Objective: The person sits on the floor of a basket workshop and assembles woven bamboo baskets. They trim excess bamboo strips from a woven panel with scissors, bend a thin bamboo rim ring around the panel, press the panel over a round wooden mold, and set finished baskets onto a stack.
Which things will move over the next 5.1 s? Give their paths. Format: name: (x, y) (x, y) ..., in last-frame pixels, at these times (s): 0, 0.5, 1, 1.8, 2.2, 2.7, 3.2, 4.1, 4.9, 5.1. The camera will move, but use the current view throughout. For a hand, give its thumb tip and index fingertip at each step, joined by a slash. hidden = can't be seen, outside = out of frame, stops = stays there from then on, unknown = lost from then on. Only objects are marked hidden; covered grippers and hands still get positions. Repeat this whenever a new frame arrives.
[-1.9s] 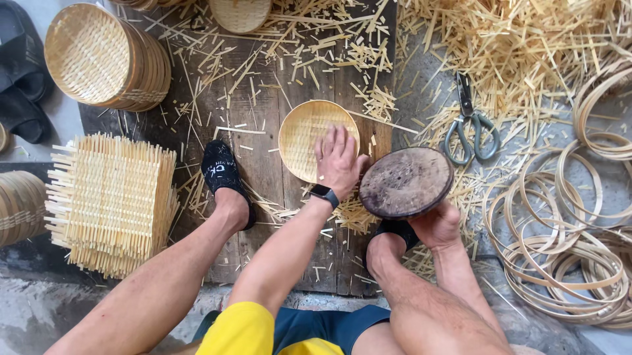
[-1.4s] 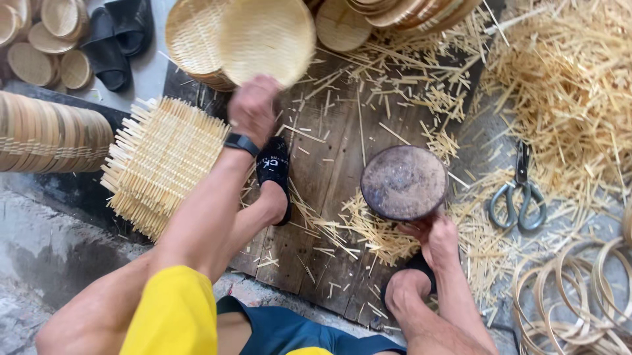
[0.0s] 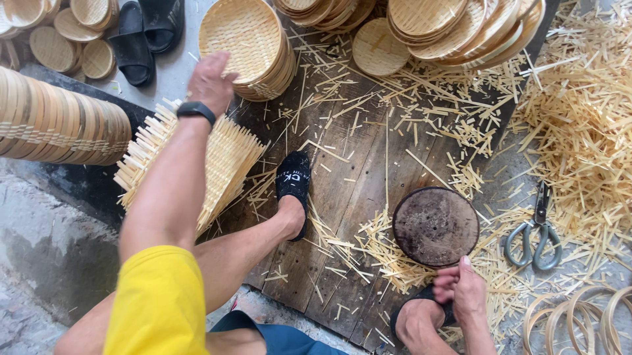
round woven bamboo basket: (240, 38) (240, 38) (260, 41) (263, 42) (268, 38) (267, 45) (262, 47) (265, 49) stops
left hand: (234, 72)/(230, 51) (168, 58)/(149, 40) (224, 42)/(215, 30) (219, 27)/(222, 35) (219, 20)/(224, 35) (223, 34)/(228, 43) (219, 34)/(223, 45) (222, 38)/(224, 46) stops
right hand: (462, 256)/(441, 267) (432, 199)/(433, 181) (293, 23)/(302, 9) (299, 9)/(299, 11) (304, 8)/(307, 12) (300, 21)/(298, 16) (293, 15)/(292, 11) (296, 12)/(299, 17) (305, 7)/(313, 21) (301, 10)/(309, 20)

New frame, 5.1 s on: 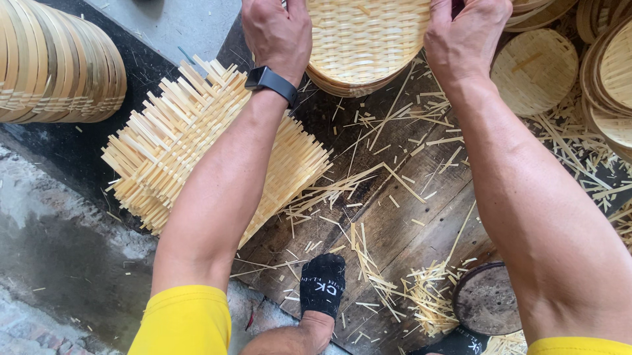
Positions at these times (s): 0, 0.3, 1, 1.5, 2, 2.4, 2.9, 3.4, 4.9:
round woven bamboo basket: (365, 24) (362, 25) (366, 29) (362, 28) (356, 22) (354, 35) stops
square woven bamboo panel: (212, 153) (212, 153) (212, 153) (212, 153) (212, 153) (212, 153) (213, 160) (526, 300) (508, 346)
left hand: outside/(288, 1) outside outside/(295, 1) outside (365, 88)/(371, 71) (349, 129)/(342, 86) (248, 195)/(246, 196) (462, 339)/(474, 331) (408, 219)/(392, 192)
right hand: outside/(443, 4) outside/(441, 2) outside/(441, 11) outside/(433, 9) (572, 124)/(545, 129) outside (487, 303)/(477, 301) (557, 348)/(519, 327) outside

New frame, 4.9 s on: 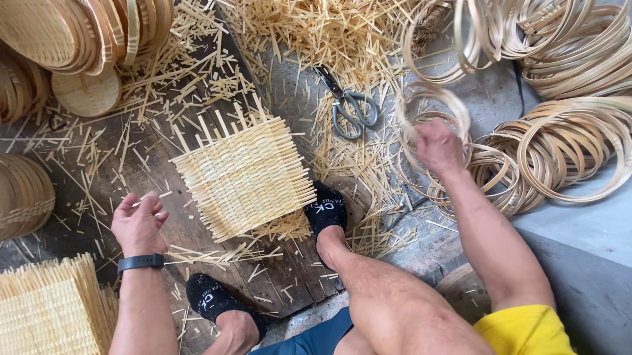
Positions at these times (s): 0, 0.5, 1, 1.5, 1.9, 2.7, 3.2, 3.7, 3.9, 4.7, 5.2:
thin bamboo rim ring: (433, 118) (429, 131) (347, 142) (234, 170) (190, 135) (217, 193) (248, 235) (219, 186) (133, 129) (209, 153) (251, 165)
left hand: (155, 195)/(136, 194) (153, 175)/(126, 167) (226, 141)/(247, 124) (125, 127)/(136, 164) (87, 152)/(126, 149) (95, 176)/(152, 176) (134, 141)/(189, 189) (113, 160)/(167, 168) (57, 173)/(98, 174) (127, 160)/(153, 163) (212, 175)/(207, 173)
right hand: (417, 138)/(414, 138) (439, 155)/(437, 148) (402, 76)/(380, 88) (246, 84)/(273, 119) (282, 110)/(258, 136) (241, 149)/(230, 140) (192, 196)/(193, 189) (228, 118)/(246, 115) (257, 98)/(245, 109) (264, 123)/(260, 120) (285, 147)/(287, 140)

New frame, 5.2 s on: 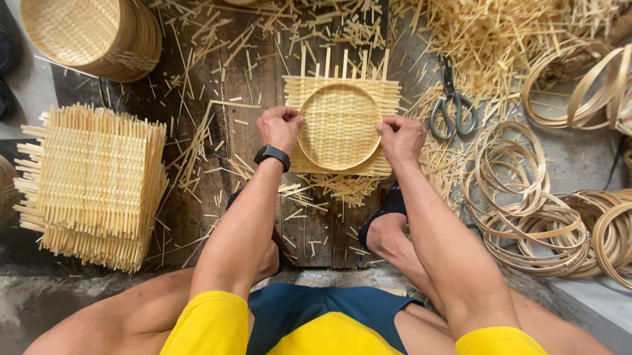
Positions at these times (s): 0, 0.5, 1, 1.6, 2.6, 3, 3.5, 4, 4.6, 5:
square woven bamboo panel: (341, 123) (341, 123) (341, 123) (341, 123) (351, 124) (345, 120) (344, 122) (343, 127) (354, 116) (361, 114)
left hand: (300, 118)/(295, 115) (298, 119)/(293, 115) (300, 119)/(295, 117) (300, 118)/(295, 113) (344, 88)/(343, 89) (342, 88)/(340, 90) (316, 77)/(313, 77) (332, 98)/(319, 101) (345, 158)/(351, 146) (355, 149)/(369, 97)
right hand: (380, 124)/(383, 119) (379, 125)/(382, 121) (378, 126)/(383, 120) (362, 141)/(374, 113) (325, 171)/(328, 130) (354, 92)/(352, 91) (335, 81)/(336, 90) (376, 63)/(374, 63) (446, 130)/(449, 125) (435, 133)/(448, 125)

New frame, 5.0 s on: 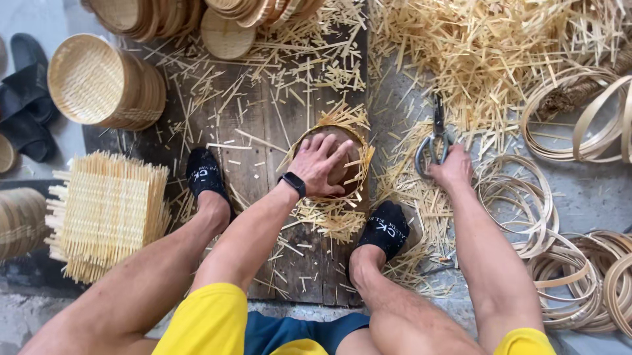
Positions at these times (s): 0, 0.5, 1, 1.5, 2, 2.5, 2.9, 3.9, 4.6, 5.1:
square woven bamboo panel: (333, 160) (327, 153) (326, 152) (331, 156) (333, 160) (331, 161) (332, 165) (330, 168) stops
large metal scissors: (437, 140) (413, 188) (414, 196) (388, 168) (402, 162) (409, 160) (394, 161) (392, 155) (382, 153) (378, 155)
left hand: (339, 187)/(349, 138) (342, 171)/(331, 129) (346, 165)/(324, 125) (353, 169)/(323, 133) (347, 183)/(340, 140) (352, 182)/(325, 132) (339, 191)/(339, 139) (336, 198)/(347, 148) (348, 189)/(343, 145) (332, 201)/(351, 160)
right hand: (430, 166)/(445, 157) (398, 196)/(407, 208) (405, 209)/(428, 205) (404, 181)/(416, 182) (418, 169)/(424, 166) (413, 167)/(431, 167) (410, 167)/(420, 165) (407, 167)/(420, 158) (403, 164)/(411, 156) (398, 163)/(410, 157)

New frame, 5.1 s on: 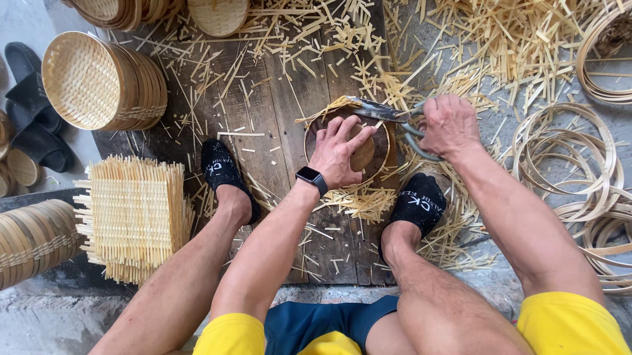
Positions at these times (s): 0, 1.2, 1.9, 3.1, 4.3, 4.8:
round dark wooden mold: (348, 146) (346, 139) (357, 148) (359, 152) (372, 138) (369, 143)
square woven bamboo panel: (348, 144) (346, 139) (357, 147) (359, 152) (360, 132) (359, 124)
thin bamboo rim ring: (348, 146) (346, 139) (357, 148) (359, 152) (365, 134) (362, 134)
large metal scissors: (403, 118) (419, 116) (464, 91) (472, 99) stops
left hand: (357, 176)/(374, 129) (359, 174)/(371, 126) (363, 136)/(340, 114) (323, 148)/(319, 147) (345, 170)/(333, 141) (329, 140)/(338, 134)
right hand: (427, 125)/(440, 117) (433, 127)/(451, 116) (458, 123)/(486, 101) (395, 155)/(398, 153) (384, 153)/(390, 137) (367, 158)/(382, 140)

